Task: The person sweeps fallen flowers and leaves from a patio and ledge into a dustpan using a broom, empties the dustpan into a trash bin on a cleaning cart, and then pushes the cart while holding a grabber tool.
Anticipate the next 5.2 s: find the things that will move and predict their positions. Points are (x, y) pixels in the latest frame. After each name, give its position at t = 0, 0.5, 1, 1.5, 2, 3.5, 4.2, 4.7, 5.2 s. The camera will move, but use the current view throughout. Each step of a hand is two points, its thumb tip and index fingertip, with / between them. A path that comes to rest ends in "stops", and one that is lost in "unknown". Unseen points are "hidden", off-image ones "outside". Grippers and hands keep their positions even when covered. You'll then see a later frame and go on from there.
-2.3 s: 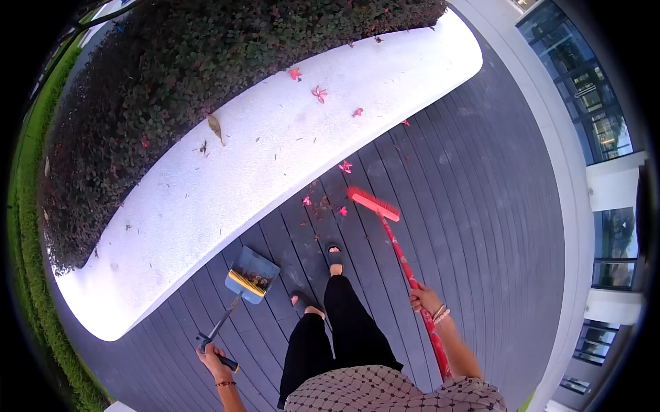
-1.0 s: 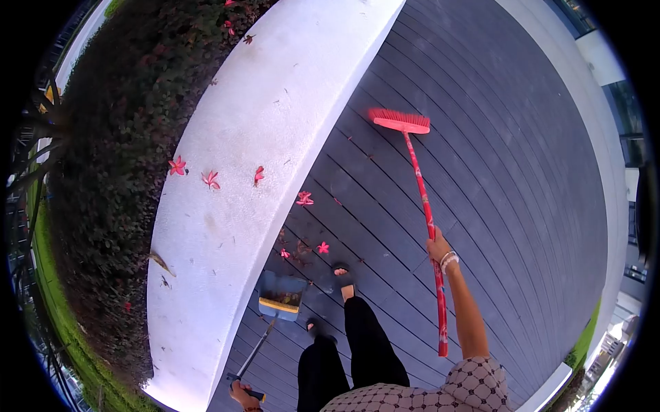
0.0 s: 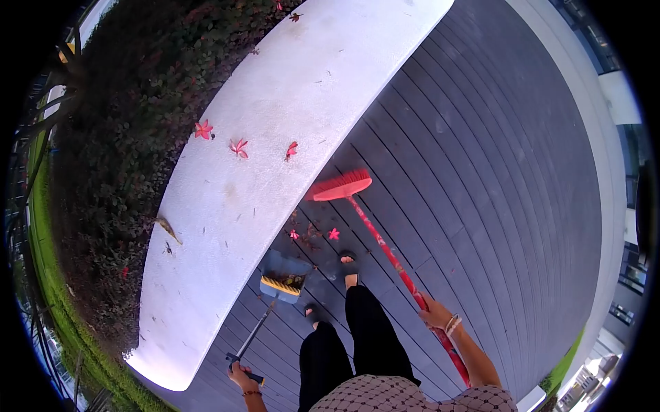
red broom: (384, 247) (393, 234) (300, 353) (359, 313) (350, 305) (346, 370) (351, 368) (355, 362) (366, 364)
blue-gray long-handled dustpan with yellow comb: (280, 285) (267, 295) (245, 333) (250, 337) (257, 331) (262, 347) (259, 353) (280, 358) (278, 355)
left hand: (238, 361)/(238, 364) (230, 365)/(223, 361) (225, 366)/(220, 363) (229, 371)/(223, 365) (237, 367)/(229, 361) (236, 380)/(230, 376) (234, 387)/(226, 379) (262, 382)/(253, 376) (259, 381)/(249, 374)
right hand: (422, 314)/(422, 292) (394, 280)/(400, 263) (335, 407)/(337, 390) (356, 346)/(362, 336) (353, 350)/(360, 336) (345, 409)/(352, 395) (352, 405)/(360, 392) (363, 400)/(369, 387) (376, 405)/(383, 391)

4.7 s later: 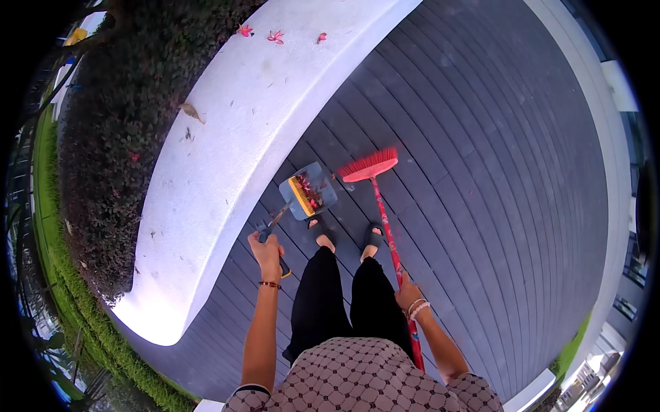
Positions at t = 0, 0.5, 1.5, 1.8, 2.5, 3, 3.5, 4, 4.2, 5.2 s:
red broom: (388, 231) (402, 223) (405, 205) (403, 208) (372, 235) (422, 197) (412, 202) (415, 214) (436, 239) (500, 221)
blue-gray long-handled dustpan with yellow comb: (302, 195) (300, 190) (271, 187) (272, 183) (301, 185) (334, 201) (349, 205) (352, 198) (372, 193) (509, 168)
left hand: (274, 234)/(262, 231) (269, 232)/(258, 228) (269, 226)/(258, 222) (267, 235)/(256, 228) (285, 233)/(272, 228) (309, 269)/(294, 268) (336, 243)/(320, 248) (331, 266)/(315, 265) (322, 293)/(309, 287) (507, 170)/(493, 160)
right hand: (399, 291)/(405, 271) (420, 288)/(425, 268) (410, 244)/(416, 235) (408, 258)/(414, 249) (405, 295)/(406, 277) (452, 255)/(453, 235) (446, 239)/(444, 223) (455, 265)/(453, 247) (475, 312)/(474, 290) (506, 269)/(500, 257)

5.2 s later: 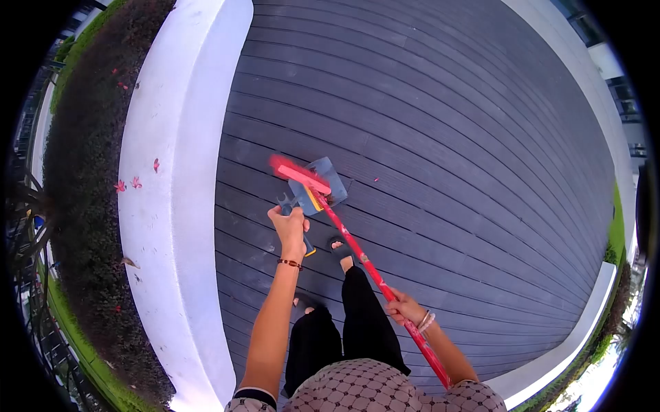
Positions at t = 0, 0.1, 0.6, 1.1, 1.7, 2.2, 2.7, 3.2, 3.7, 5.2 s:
red broom: (358, 250) (349, 247) (376, 244) (354, 263) (273, 390) (248, 377) (247, 395) (221, 375) (216, 367) (231, 373)
blue-gray long-handled dustpan with yellow comb: (315, 194) (302, 194) (265, 232) (249, 316) outside outside outside (206, 406) (188, 389) (187, 396)
left hand: (301, 207)/(284, 204) (284, 219)/(270, 216) (283, 254)/(271, 251) (272, 383)/(263, 379) outside outside outside outside (201, 411)/(202, 409) outside
right hand: (386, 307)/(381, 290) (392, 320)/(384, 298) (408, 288)/(399, 277) (407, 303)/(397, 295) (301, 395)/(298, 393) (269, 387)/(267, 379) outside/(270, 403) (245, 396)/(239, 384) (244, 397)/(239, 382) (265, 406)/(257, 392)

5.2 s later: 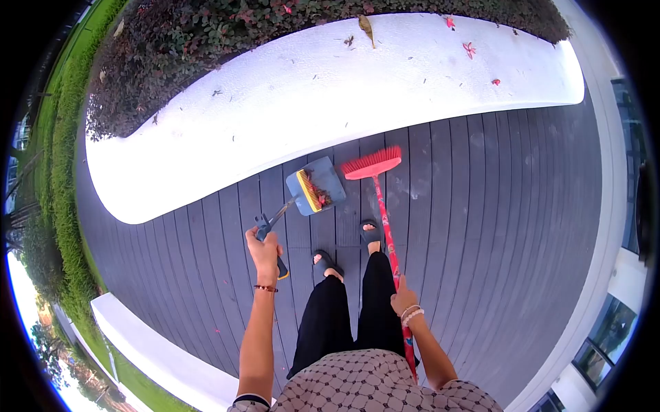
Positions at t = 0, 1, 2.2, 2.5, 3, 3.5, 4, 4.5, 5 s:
red broom: (388, 232) (396, 228) (368, 266) (379, 260) (348, 262) (302, 254) (199, 281) (179, 298) (171, 271)
blue-gray long-handled dustpan with yellow comb: (310, 190) (305, 194) (295, 233) (290, 232) (271, 251) (248, 312) (242, 338) (237, 332) (226, 310)
left hand: (272, 234)/(263, 227) (272, 229)/(262, 221) (260, 291)/(249, 285) (260, 290)/(251, 285) (271, 323)/(263, 321) (289, 364)/(287, 365) (284, 378)/(285, 379) (277, 372)/(279, 374) (273, 366)/(273, 367)
right hand: (394, 295)/(403, 276) (405, 293)/(416, 270) (394, 330)/(399, 307) (403, 325)/(408, 303) (406, 324)/(402, 299) (341, 276)/(338, 263) (218, 289)/(214, 278) (195, 305)/(195, 299) (182, 277)/(182, 271)

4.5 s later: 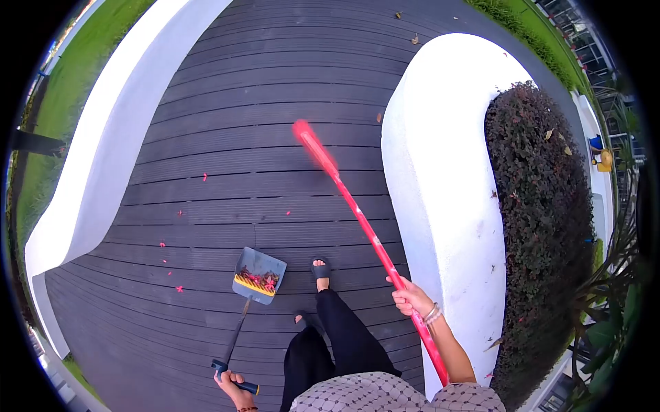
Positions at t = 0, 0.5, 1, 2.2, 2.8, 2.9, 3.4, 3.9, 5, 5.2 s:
red broom: (366, 227) (363, 181) (366, 176) (219, 305) (253, 313) (230, 339) (214, 330) (184, 338) (92, 253) (108, 277)
blue-gray long-handled dustpan with yellow comb: (256, 282) (276, 249) (259, 260) (205, 331) (180, 345) (177, 342) (179, 343) (184, 372) (108, 301) (113, 305)
left hand: (226, 371)/(225, 374) (231, 360)/(233, 364) (225, 361)/(222, 359) (214, 400)/(214, 402) (196, 384)/(192, 382) (190, 372)/(187, 371) (195, 395)/(192, 393) outside (119, 382)/(122, 385) (133, 387)/(134, 391)
right hand: (394, 295)/(386, 281) (364, 210)/(364, 204) (364, 199)/(366, 192) (250, 342)/(249, 328) (274, 343)/(274, 333) (257, 369)/(257, 360) (244, 366)/(243, 356) (211, 358)/(211, 356) (94, 242)/(98, 236) (113, 272)/(114, 264)

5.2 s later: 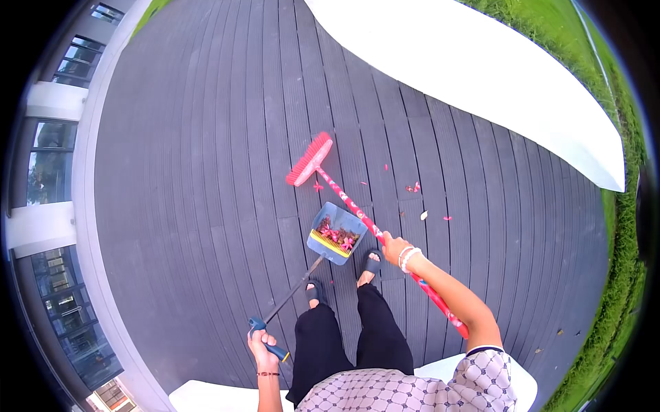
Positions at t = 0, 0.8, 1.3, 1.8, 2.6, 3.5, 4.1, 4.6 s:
red broom: (366, 220) (378, 186) (377, 240) (379, 227) (421, 260) (488, 301) (415, 330) (354, 344)
blue-gray long-handled dustpan with yellow comb: (333, 240) (293, 239) (283, 234) (279, 228) (312, 227) (408, 221) (394, 254) (387, 261)
left hand: (260, 329)/(257, 333) (252, 292)/(247, 291) (248, 262)/(242, 264) (235, 253)/(230, 254) (248, 276)/(240, 266) (313, 252)/(305, 235) (315, 273)/(311, 252) (328, 274)/(322, 250)
right hand: (385, 250)/(392, 240) (390, 214)/(395, 203) (410, 292)/(414, 273) (399, 269)/(405, 251) (434, 311)/(441, 297) (468, 332)/(471, 328) (366, 400)/(376, 385) (303, 405)/(312, 388)

